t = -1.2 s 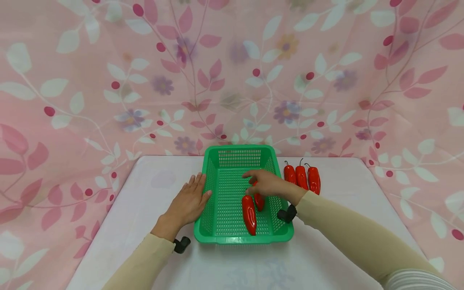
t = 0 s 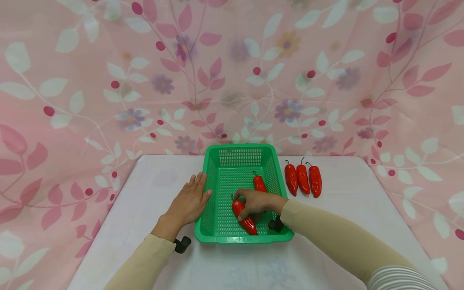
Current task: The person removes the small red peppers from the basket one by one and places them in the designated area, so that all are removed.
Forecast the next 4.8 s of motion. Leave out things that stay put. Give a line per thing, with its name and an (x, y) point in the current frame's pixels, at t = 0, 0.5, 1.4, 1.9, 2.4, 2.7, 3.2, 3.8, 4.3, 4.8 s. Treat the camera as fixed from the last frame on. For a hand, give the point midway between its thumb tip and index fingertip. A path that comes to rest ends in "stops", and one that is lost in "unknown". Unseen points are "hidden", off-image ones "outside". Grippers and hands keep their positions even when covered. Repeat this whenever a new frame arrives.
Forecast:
red pepper: (244, 217) (242, 204) (256, 179) (268, 170) (276, 169) (285, 167) (295, 164) (312, 165) (321, 168) (326, 172)
right hand: (234, 212) (234, 195) (253, 167) (267, 160) (276, 158) (284, 156) (295, 154) (311, 155) (320, 158) (325, 162)

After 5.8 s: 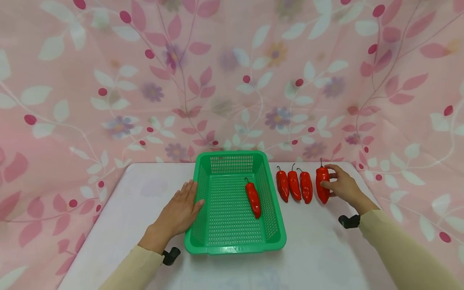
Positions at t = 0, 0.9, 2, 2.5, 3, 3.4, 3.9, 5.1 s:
right hand: (322, 176) (319, 177) (318, 180) (319, 178) (309, 172) (284, 167) (246, 175) (236, 189)

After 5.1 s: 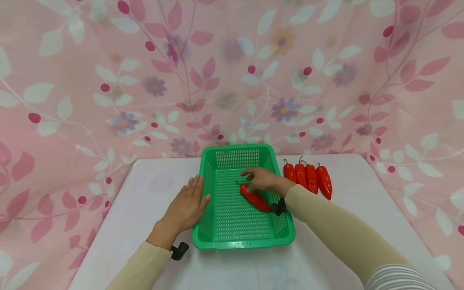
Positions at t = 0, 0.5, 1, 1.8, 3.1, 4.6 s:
red pepper: (254, 198) (253, 200) (245, 194) (245, 185) (256, 178) (276, 173)
right hand: (243, 184) (242, 195) (238, 187) (241, 175) (253, 167) (274, 160)

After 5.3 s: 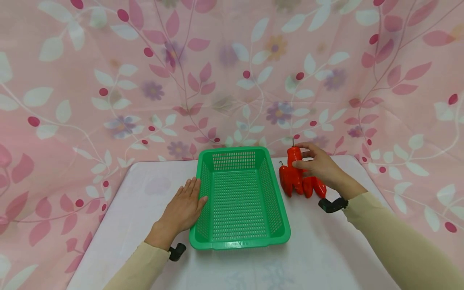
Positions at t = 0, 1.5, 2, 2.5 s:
red pepper: (294, 165) (332, 178) (332, 182) (331, 183)
right hand: (293, 155) (330, 168) (331, 173) (330, 174)

